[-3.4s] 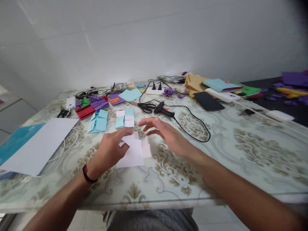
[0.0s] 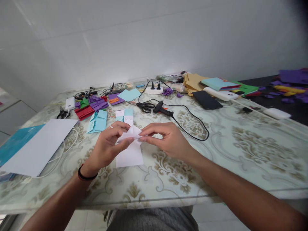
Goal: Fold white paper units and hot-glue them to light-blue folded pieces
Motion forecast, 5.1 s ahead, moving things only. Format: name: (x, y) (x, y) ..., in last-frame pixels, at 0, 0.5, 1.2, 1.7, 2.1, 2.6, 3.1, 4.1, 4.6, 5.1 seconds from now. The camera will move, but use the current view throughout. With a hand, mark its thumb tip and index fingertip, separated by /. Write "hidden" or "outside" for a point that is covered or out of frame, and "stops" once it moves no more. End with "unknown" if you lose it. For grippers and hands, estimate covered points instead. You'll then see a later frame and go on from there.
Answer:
small white folded paper: (133, 133) (132, 134) (131, 134) (129, 142) (127, 147) (132, 144) (135, 150) (134, 152) (132, 133) (138, 135)
left hand: (133, 140)/(129, 142) (133, 139)/(131, 142) (130, 136)/(128, 143) (131, 133)/(124, 131) (128, 131)/(128, 134) (128, 135)/(128, 130) (131, 136)/(129, 134) (126, 133)/(127, 134) (139, 149)/(138, 131) (133, 141)/(137, 138)
right hand: (139, 140)/(138, 139) (139, 139)/(139, 139) (137, 139)/(141, 139) (138, 141)/(134, 135) (136, 144)/(134, 147) (140, 139)/(140, 137) (141, 147)/(133, 141) (143, 141)/(135, 142) (142, 131)/(139, 129) (142, 128)/(143, 124)

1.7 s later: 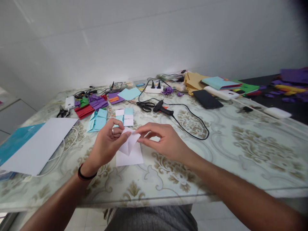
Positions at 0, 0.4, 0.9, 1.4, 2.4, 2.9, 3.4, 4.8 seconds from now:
small white folded paper: (129, 141) (127, 145) (132, 143) (135, 149) (134, 151) (132, 132) (138, 134) (130, 133)
left hand: (131, 132)/(124, 130) (128, 130)/(128, 133) (128, 134)/(128, 129) (131, 135)/(129, 133) (126, 132)/(127, 132) (139, 148)/(138, 130) (133, 140)/(137, 137) (132, 136)/(128, 141)
right hand: (138, 140)/(134, 134) (136, 143)/(134, 146) (140, 138)/(140, 136) (141, 146)/(133, 140) (144, 140)/(135, 141) (142, 130)/(139, 128) (143, 127)/(143, 123) (139, 138)/(140, 136)

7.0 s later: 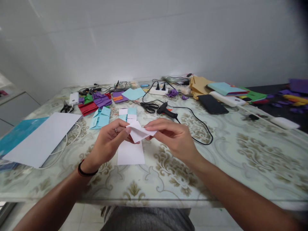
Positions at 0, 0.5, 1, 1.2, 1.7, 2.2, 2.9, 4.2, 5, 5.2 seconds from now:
small white folded paper: (138, 132) (140, 132) (140, 132) (140, 132) (140, 132) (141, 133) (140, 137) (142, 142) (140, 137) (141, 141)
left hand: (131, 127)/(132, 130) (129, 128)/(127, 130) (129, 128)/(130, 134) (129, 127)/(130, 133) (135, 129)/(136, 140) (135, 129)/(138, 139) (139, 141)/(145, 138) (139, 142)/(141, 141) (137, 133)/(136, 139) (139, 137)/(138, 142)
right hand: (151, 132)/(147, 130) (153, 134)/(145, 136) (154, 134)/(144, 137) (154, 134)/(144, 137) (155, 134)/(142, 136) (148, 134)/(144, 129) (145, 138)/(143, 137) (146, 142)/(145, 146) (144, 134)/(146, 138) (142, 137)/(143, 140)

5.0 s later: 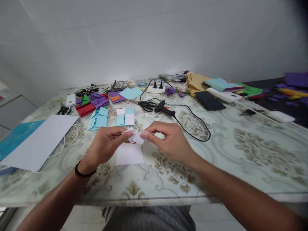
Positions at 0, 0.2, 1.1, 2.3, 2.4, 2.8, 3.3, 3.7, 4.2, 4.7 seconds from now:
left hand: (134, 133)/(133, 138) (136, 137)/(135, 141) (135, 138)/(129, 150) (134, 136)/(137, 136) (132, 135)/(138, 135) (140, 143)/(137, 121) (138, 140)/(136, 144) (136, 140)/(132, 145) (137, 135)/(134, 129) (130, 130)/(131, 130)
right hand: (141, 134)/(143, 137) (139, 137)/(140, 139) (141, 139)/(143, 142) (144, 137)/(139, 130) (145, 129)/(139, 126) (142, 137)/(140, 122) (142, 140)/(144, 142) (147, 140)/(151, 140) (143, 132)/(146, 135) (147, 129)/(145, 130)

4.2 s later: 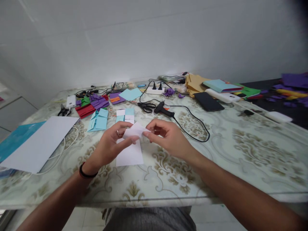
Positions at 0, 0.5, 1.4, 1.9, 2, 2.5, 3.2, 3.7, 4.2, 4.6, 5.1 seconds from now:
small white folded paper: (135, 132) (136, 135) (137, 140) (137, 144) (137, 144) (137, 146) (137, 145) (138, 147) (138, 149) (137, 144) (138, 147)
left hand: (136, 136)/(134, 130) (130, 131)/(131, 131) (134, 137)/(134, 141) (136, 139)/(138, 140) (136, 139)/(138, 141) (135, 141)/(137, 144) (131, 138)/(133, 141) (131, 142)/(134, 145) (133, 143)/(135, 146) (127, 136)/(129, 139) (133, 140)/(135, 144)
right hand: (142, 133)/(146, 136) (146, 130)/(144, 131) (144, 132)/(145, 142) (142, 139)/(140, 141) (143, 141)/(141, 142) (142, 143)/(140, 145) (143, 141)/(141, 143) (144, 144)/(143, 147) (143, 145)/(142, 147) (144, 139)/(143, 141) (143, 143)/(142, 146)

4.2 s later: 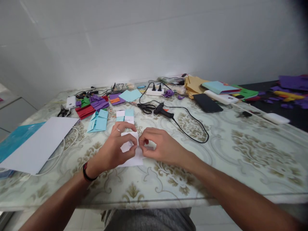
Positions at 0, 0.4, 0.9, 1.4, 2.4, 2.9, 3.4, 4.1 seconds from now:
small white folded paper: (138, 150) (136, 145) (137, 148) (133, 145) (138, 147) (137, 147) (137, 145) (132, 132)
left hand: (133, 144)/(135, 147) (127, 137)/(129, 140) (133, 141)/(134, 145) (130, 136)/(129, 139) (135, 142)/(136, 143) (128, 140)/(131, 142) (138, 137)/(139, 139) (133, 136)/(132, 124)
right hand: (143, 146)/(142, 147) (144, 140)/(143, 142) (143, 144)/(142, 147) (137, 152)/(134, 147) (141, 143)/(141, 145) (145, 144)/(143, 146) (141, 143)/(140, 147) (142, 138)/(140, 136)

